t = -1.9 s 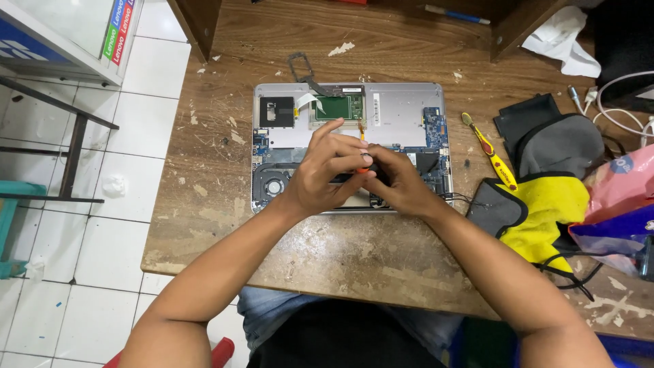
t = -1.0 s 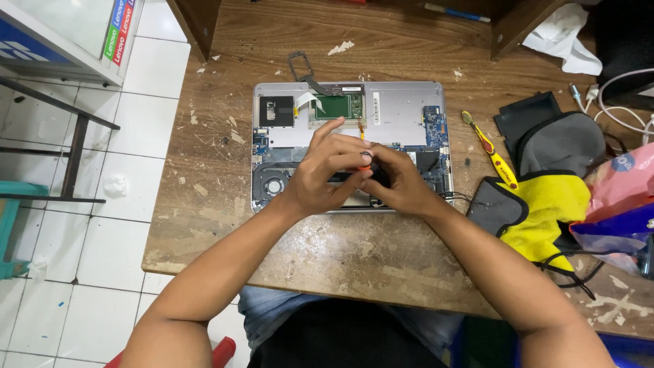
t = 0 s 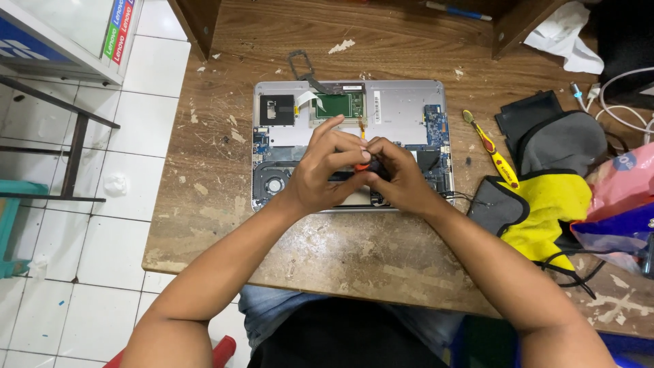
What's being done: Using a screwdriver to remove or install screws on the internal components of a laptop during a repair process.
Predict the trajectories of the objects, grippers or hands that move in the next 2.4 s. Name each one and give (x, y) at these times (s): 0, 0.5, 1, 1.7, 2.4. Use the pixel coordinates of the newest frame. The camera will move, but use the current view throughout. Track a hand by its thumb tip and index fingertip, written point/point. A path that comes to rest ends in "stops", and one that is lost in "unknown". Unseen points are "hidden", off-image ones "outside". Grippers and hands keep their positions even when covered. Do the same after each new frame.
orange and black screwdriver: (363, 167) (363, 162) (363, 163) (334, 145) (322, 142)
left hand: (374, 175)/(369, 159) (377, 178)/(371, 154) (371, 169)/(372, 152) (338, 148)/(319, 130) (334, 147)/(316, 137)
right hand: (359, 174)/(363, 166) (362, 170)/(355, 164) (367, 165)/(353, 165) (356, 170)/(356, 153) (350, 152)/(351, 147)

